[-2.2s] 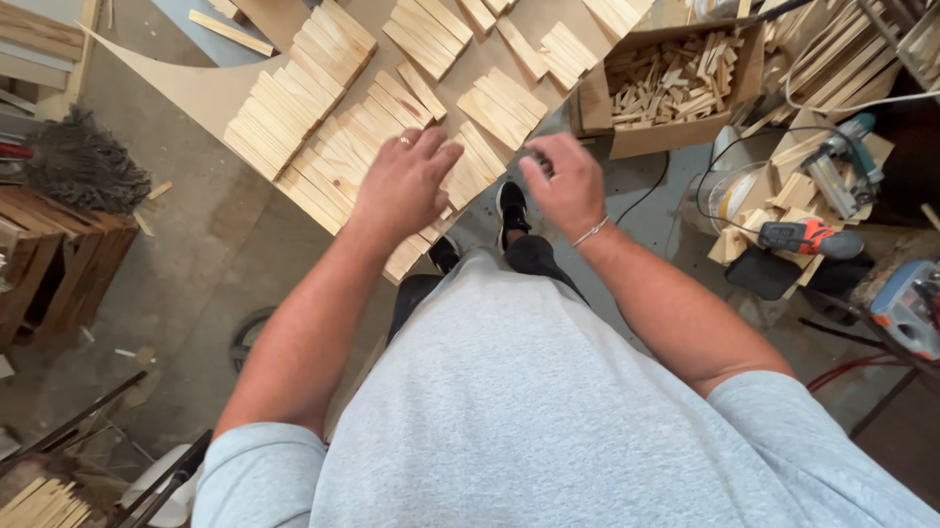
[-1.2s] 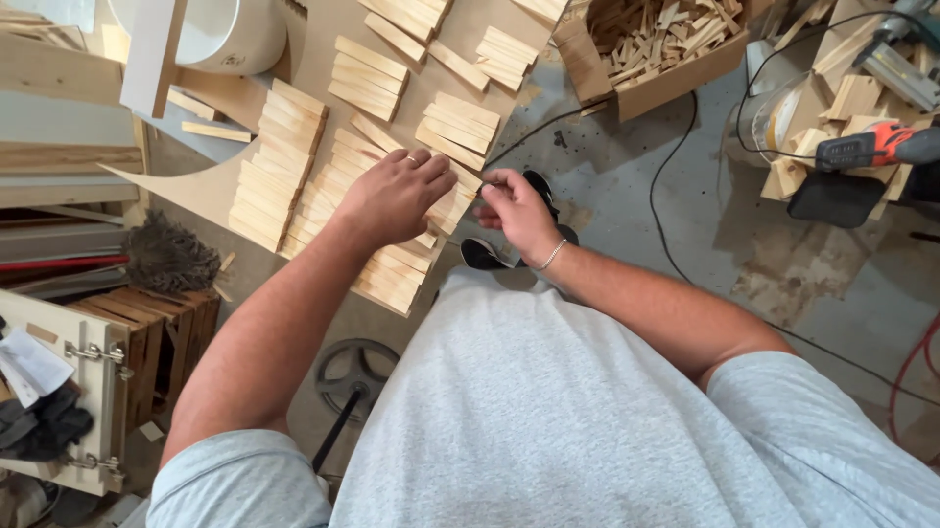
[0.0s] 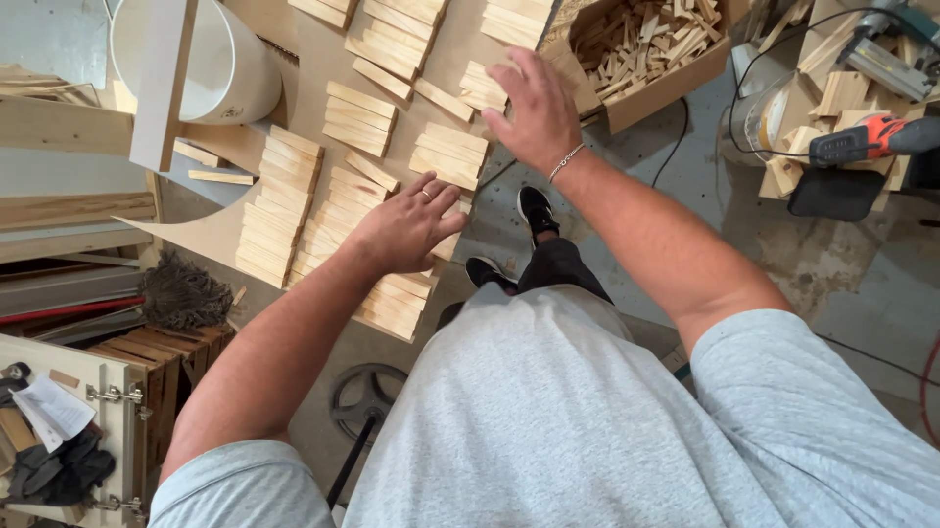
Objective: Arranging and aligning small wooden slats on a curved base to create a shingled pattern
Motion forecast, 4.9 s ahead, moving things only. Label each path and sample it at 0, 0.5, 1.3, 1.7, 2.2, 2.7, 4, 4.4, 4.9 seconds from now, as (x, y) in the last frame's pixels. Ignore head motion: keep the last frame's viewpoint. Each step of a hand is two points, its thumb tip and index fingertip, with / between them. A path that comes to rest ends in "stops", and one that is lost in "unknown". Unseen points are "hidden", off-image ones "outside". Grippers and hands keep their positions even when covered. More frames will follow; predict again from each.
small stack of pine slats: (448, 235) (405, 215) (360, 219) (369, 208) (457, 98) (510, 83) (491, 74) stops
group of side-by-side pine slats: (448, 155) (448, 155) (430, 206) (439, 220) stops
single pine slat: (444, 100) (443, 114) (437, 182) hidden hidden hidden hidden hidden hidden
left hand: (430, 259)/(457, 220) (413, 248)/(415, 195) (376, 249)/(347, 202) (385, 241)/(358, 191) (464, 148)/(463, 77) (483, 129)/(519, 75) (480, 107)/(465, 94) (479, 101)/(465, 91) (483, 118)/(466, 94)
right hand: (486, 111)/(489, 69) (476, 119)/(481, 127) (467, 196)/(468, 195) (451, 195)/(454, 186) (458, 194)/(464, 173) (535, 114)/(544, 114) (522, 70)/(521, 45) (522, 129)/(533, 123) (511, 127)/(528, 116)

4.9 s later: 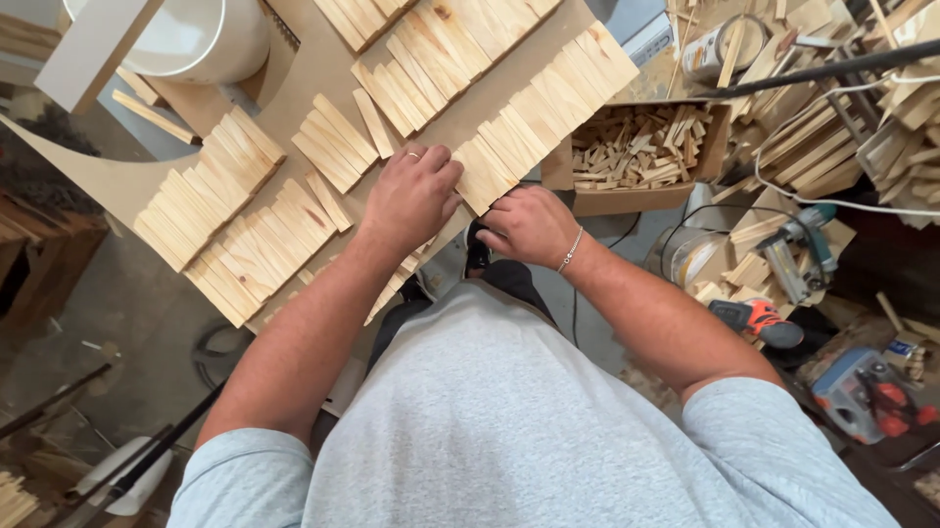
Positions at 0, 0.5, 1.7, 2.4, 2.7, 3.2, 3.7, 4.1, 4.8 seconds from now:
pine slat with reddish grain: hidden hidden hidden (286, 346) (286, 346) (286, 346) (299, 360) (276, 393) (455, 217)
left hand: (457, 204)/(450, 178) (444, 206)/(433, 194) (455, 206)/(461, 172) (83, 325)/(102, 330) (227, 358)/(199, 351) (298, 380)/(254, 354) (307, 381)/(287, 366) (264, 397)/(257, 393) (434, 267)/(428, 246)
right hand: (478, 231)/(497, 227) (493, 219)/(511, 214) (495, 215)/(516, 214) (516, 204)/(522, 218) (362, 336)/(342, 318) (344, 344)/(313, 325) (295, 409)/(302, 395) (281, 399)/(281, 390) (457, 246)/(474, 234)

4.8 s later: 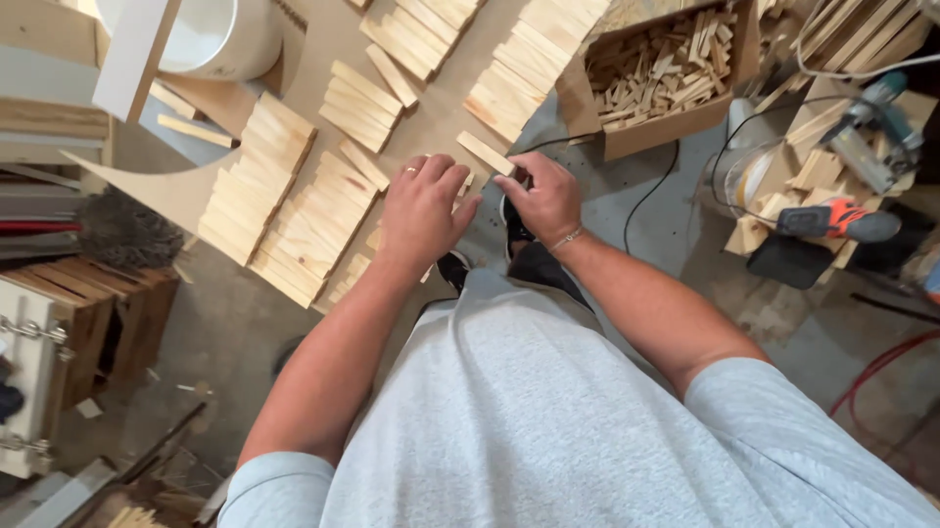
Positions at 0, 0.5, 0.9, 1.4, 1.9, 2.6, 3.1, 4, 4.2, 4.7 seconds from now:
pine slat with reddish grain: (485, 153) (482, 136) stops
pale pine slat: hidden hidden hidden hidden (339, 310) (356, 314) (469, 173) (468, 142) (458, 154) (470, 150)
left hand: (475, 198)/(464, 176) (490, 174)/(483, 156) (491, 175)/(487, 151) (439, 151)/(436, 128) (269, 332)/(272, 333) (373, 337)/(353, 322) (377, 338)/(359, 320) (368, 341)/(352, 327) (369, 344)/(349, 327) (376, 343)/(344, 329)
right hand: (493, 177)/(508, 161) (505, 159)/(512, 158) (512, 149)/(515, 150) (515, 156)/(520, 160) (422, 325)/(411, 315) (384, 332)/(394, 333) (477, 203)/(489, 203) (466, 177)/(481, 161) (448, 201)/(463, 170) (381, 310)/(387, 301)

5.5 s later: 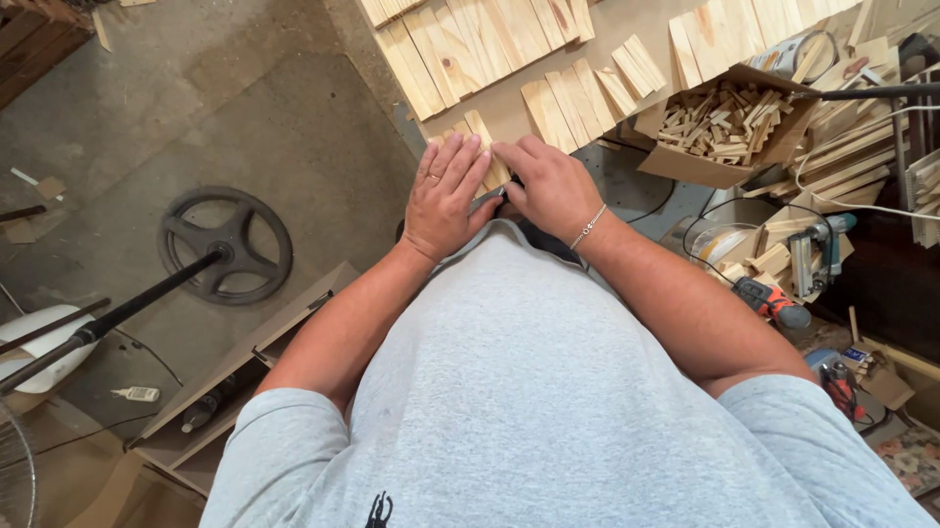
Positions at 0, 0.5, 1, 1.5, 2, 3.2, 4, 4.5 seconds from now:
long thin pine slat: (488, 144) (491, 148) (487, 147) (489, 145) (494, 142) (604, 138) (624, 125) (613, 93)
left hand: (507, 196)/(491, 153) (503, 191)/(494, 158) (504, 190)/(493, 156) (501, 192)/(492, 155) (501, 192)/(490, 158) (510, 141)/(501, 145) (570, 173)/(571, 129) (571, 153)/(572, 145)
right hand: (508, 186)/(497, 150) (512, 193)/(510, 163) (505, 179)/(506, 177) (506, 178)/(511, 183) (507, 176)/(513, 181) (611, 166)/(609, 159) (621, 154)/(622, 145) (614, 115)/(619, 109)

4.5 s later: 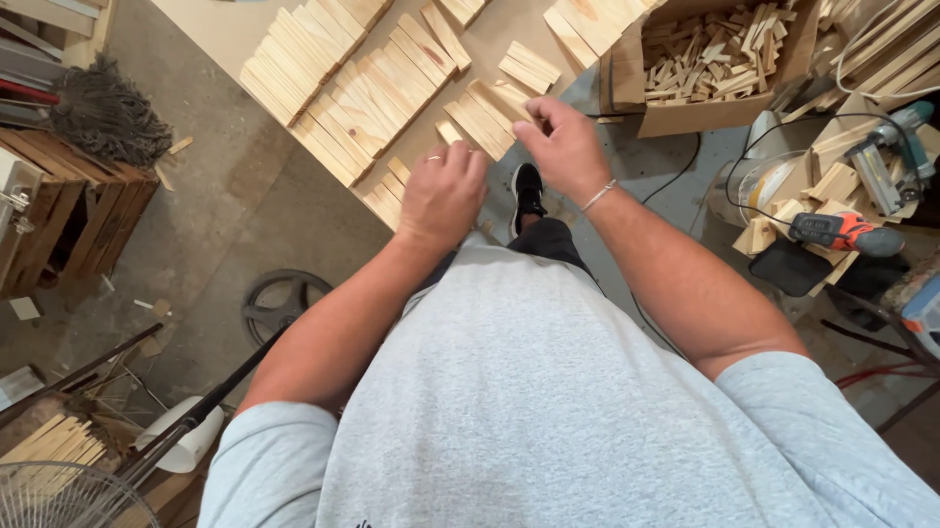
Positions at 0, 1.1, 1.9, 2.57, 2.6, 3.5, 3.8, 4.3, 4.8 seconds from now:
long thin pine slat: (510, 106) (441, 167) (461, 139) (477, 145) (484, 138) (464, 147) stops
flat pine slat: (449, 135) (397, 242) (377, 220) hidden hidden hidden hidden hidden hidden
narrow pine slat: hidden hidden hidden hidden hidden (407, 191) (424, 184) (428, 185) (436, 196)
left hand: (480, 176)/(474, 170) (360, 240)/(369, 240) (372, 232)/(359, 224) (471, 225)/(467, 198) (471, 223)/(463, 192) (440, 228)/(418, 203) (437, 224)/(422, 202) (439, 224)/(423, 202) (415, 177)/(413, 167)
right hand: (517, 125)/(523, 117) (461, 175)/(457, 159) (468, 153)/(491, 156) (476, 159)/(479, 157) (479, 148)/(483, 149) (445, 223)/(440, 212) (450, 207)/(458, 221) (452, 209)/(459, 216) (455, 214)/(463, 217)

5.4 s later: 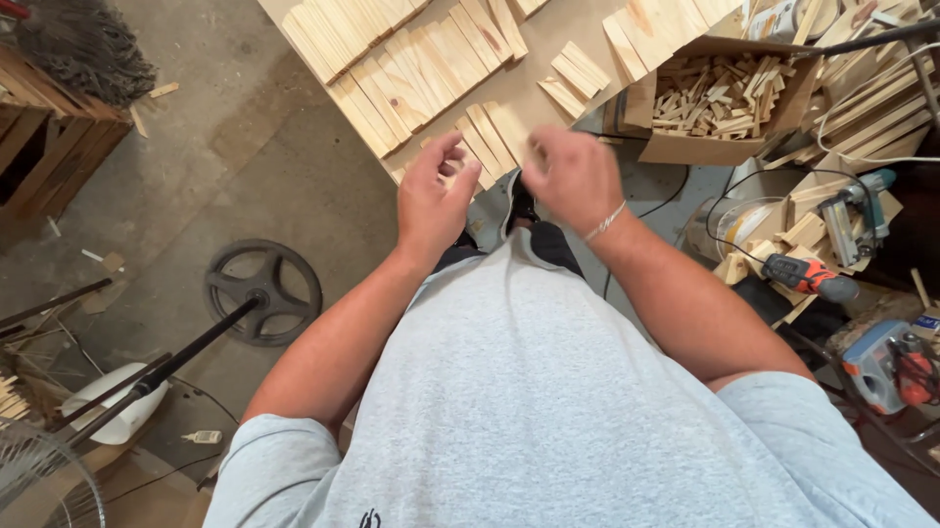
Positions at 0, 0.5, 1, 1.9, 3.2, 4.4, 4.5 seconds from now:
group of side-by-side pine slats: (477, 144) (477, 144) (471, 148) (473, 130) (498, 148) stops
narrow pine slat: (508, 132) (493, 123) (491, 124) (496, 122) hidden hidden hidden
small cluster of short pine slats: (576, 76) (576, 76) (576, 76) (576, 76) (536, 114) (548, 115) (548, 115)
left hand: (475, 167)/(457, 138) (452, 228)/(423, 194) (499, 227)/(476, 156) (495, 200)/(500, 154) (502, 202)/(498, 154) (529, 60)/(526, 19) (531, 59)/(525, 19)
right hand: (524, 161)/(533, 148) (504, 152)/(507, 140) (517, 184)/(499, 141) (509, 170)/(506, 148) (534, 138)/(556, 105) (728, 94)/(723, 95) (730, 92)/(725, 93)

